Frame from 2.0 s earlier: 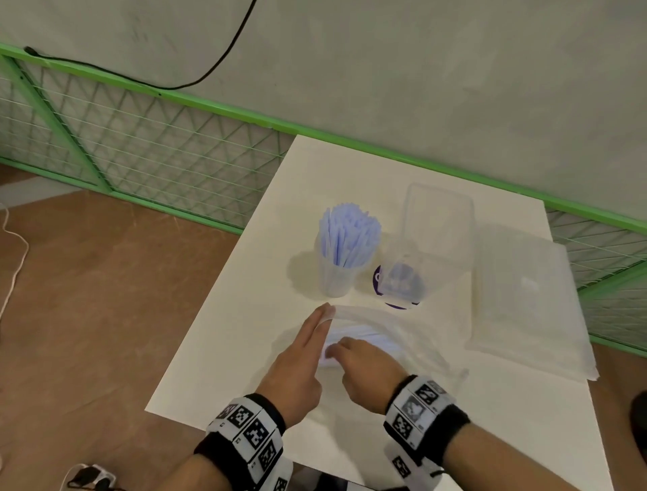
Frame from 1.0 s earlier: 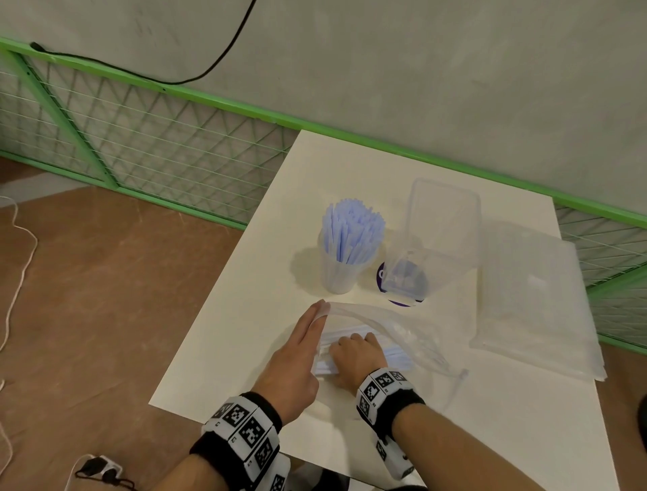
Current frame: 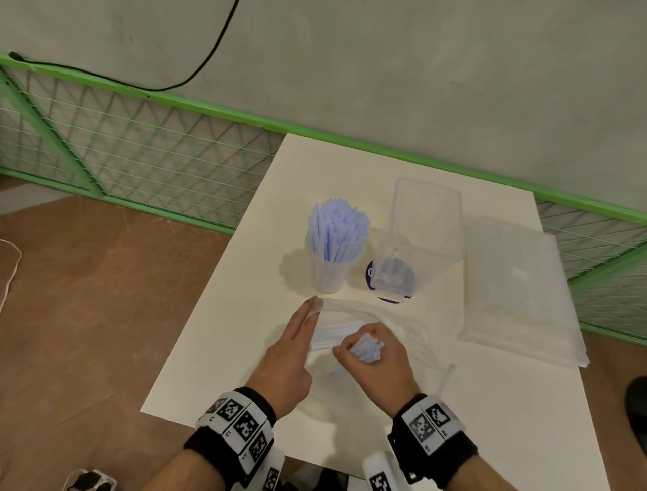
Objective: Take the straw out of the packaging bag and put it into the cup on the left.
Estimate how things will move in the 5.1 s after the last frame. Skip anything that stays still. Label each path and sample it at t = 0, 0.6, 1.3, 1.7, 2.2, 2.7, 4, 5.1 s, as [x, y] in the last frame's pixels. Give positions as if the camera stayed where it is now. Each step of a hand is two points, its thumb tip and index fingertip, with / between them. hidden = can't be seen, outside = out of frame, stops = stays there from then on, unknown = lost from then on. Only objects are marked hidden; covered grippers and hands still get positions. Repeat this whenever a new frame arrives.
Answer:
first bunch of blue wrapped straws: [361, 352] [390, 282] [338, 228] hidden hidden hidden hidden hidden
second bunch of blue wrapped straws: [342, 334] [342, 334] [342, 334] [342, 334] [342, 334] [342, 334] hidden [366, 347]
thin clear zip bag: [372, 356] [372, 354] [371, 356] [366, 353] [365, 354] [366, 356] [365, 355] [356, 343]
left hand: [297, 369]/[323, 301] [297, 368]/[324, 301] [299, 366]/[323, 299] [297, 363]/[324, 295] [294, 366]/[321, 297] [295, 364]/[324, 296] [294, 367]/[319, 298] [304, 351]/[325, 289]
right hand: [339, 350]/[348, 352] [372, 275]/[378, 277] [320, 230]/[333, 220] [328, 255]/[325, 212] [344, 260]/[335, 217] [339, 255]/[328, 210] [337, 319]/[323, 326] [345, 340]/[342, 344]

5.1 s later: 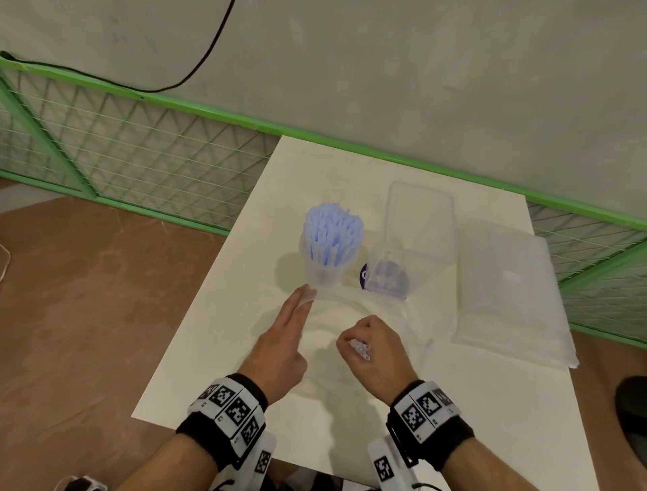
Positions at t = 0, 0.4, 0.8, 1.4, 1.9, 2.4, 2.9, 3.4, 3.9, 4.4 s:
second bunch of blue wrapped straws: [360, 350] [394, 312] [391, 326] [375, 239] [344, 240] [336, 244] [332, 246] hidden hidden hidden
left hand: [298, 355]/[319, 293] [288, 366]/[328, 322] [271, 413]/[298, 391] [340, 248]/[357, 218] [333, 225]/[348, 212] [327, 239]/[342, 214] [325, 236]/[335, 223] [331, 253]/[334, 223] [327, 249]/[332, 245] [305, 260]/[323, 229]
right hand: [339, 344]/[336, 347] [387, 295]/[390, 305] [380, 316]/[392, 326] [360, 227]/[370, 231] [325, 249]/[335, 243] [351, 246]/[344, 224] [343, 243]/[338, 236] [346, 258]/[344, 220] [349, 244]/[337, 235] [354, 280]/[336, 241]

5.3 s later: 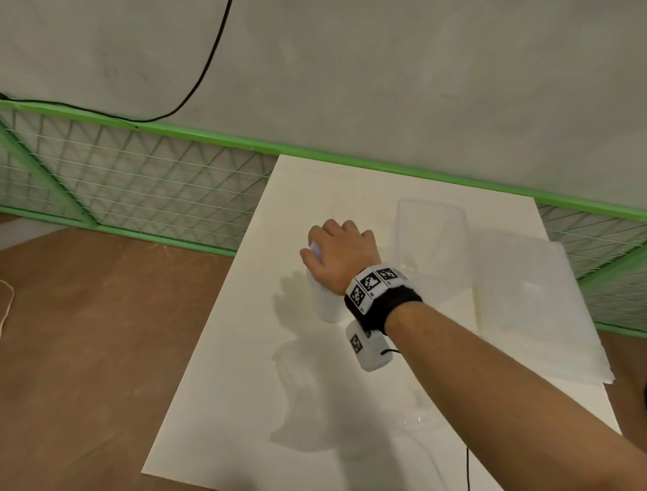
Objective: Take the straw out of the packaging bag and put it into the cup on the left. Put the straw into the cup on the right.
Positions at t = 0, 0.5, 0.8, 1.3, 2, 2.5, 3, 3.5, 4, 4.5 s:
thin clear zip bag: [356, 393] [356, 393] [356, 393] [356, 393] [408, 404] [430, 409] stops

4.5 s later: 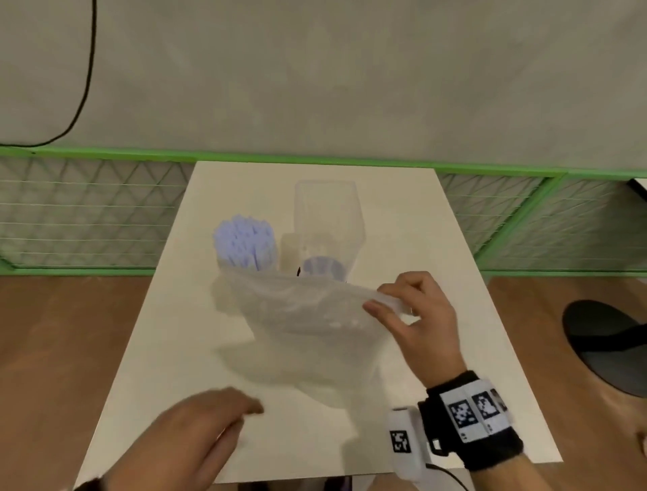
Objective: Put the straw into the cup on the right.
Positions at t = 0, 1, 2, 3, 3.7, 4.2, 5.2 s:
bag of clear straws: hidden [314, 324] [321, 304] [319, 307] [325, 329] [320, 329] [327, 327]

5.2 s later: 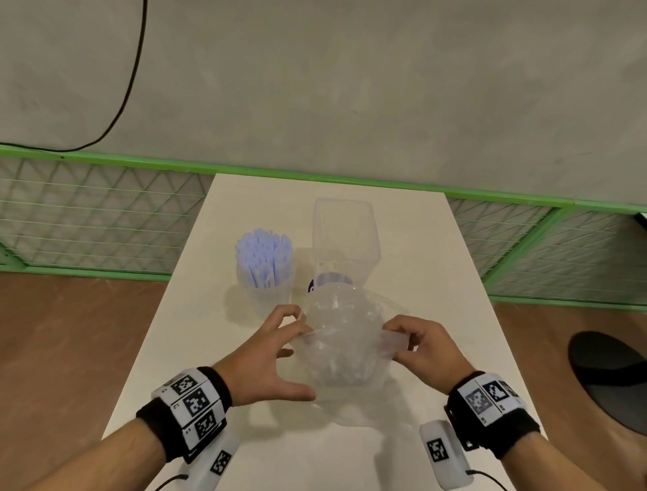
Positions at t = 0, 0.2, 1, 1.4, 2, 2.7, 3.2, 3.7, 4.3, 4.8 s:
bag of clear straws: [344, 342] [346, 345] [342, 339] [341, 339] [341, 346] [346, 353] [344, 356] [343, 360] [330, 343] [303, 322]
left hand: [318, 390]/[319, 341] [324, 374]/[300, 363] [312, 378]/[315, 368] [315, 384]/[315, 382] [316, 380]/[315, 312] [320, 393]/[333, 305] [321, 399]/[329, 342] [320, 405]/[312, 342] [339, 409]/[311, 351] [307, 376]/[274, 309]
right hand: [384, 358]/[383, 345] [388, 360]/[376, 353] [381, 376]/[357, 375] [381, 386]/[353, 385] [369, 374]/[375, 306] [373, 392]/[346, 293] [375, 392]/[347, 309] [368, 401]/[356, 340] [350, 392]/[349, 336] [296, 363]/[316, 325]

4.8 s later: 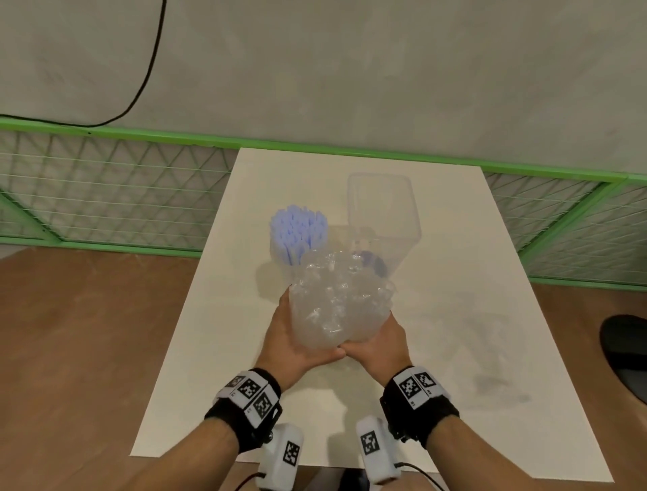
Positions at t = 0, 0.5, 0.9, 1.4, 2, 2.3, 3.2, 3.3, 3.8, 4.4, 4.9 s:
bag of clear straws: [340, 302] [325, 308] [319, 307] [320, 302] [323, 306] [324, 306] [327, 306] [327, 306] [325, 306] stops
small bunch of clear straws: hidden hidden hidden [369, 289] [362, 263] [358, 253] [391, 179] [375, 199] stops
left hand: [347, 356]/[311, 288] [329, 351]/[303, 306] [325, 353]/[300, 319] [327, 346]/[306, 312] [330, 341]/[303, 304] [329, 342]/[302, 306] stops
right hand: [333, 343]/[352, 304] [339, 349]/[360, 290] [360, 324]/[360, 275] [357, 305]/[351, 279] [366, 259]/[355, 249] [350, 243]/[349, 227] [398, 140]/[404, 129] [388, 164]/[398, 144] [359, 291]/[344, 257] [349, 291]/[348, 273] [350, 288]/[343, 274]

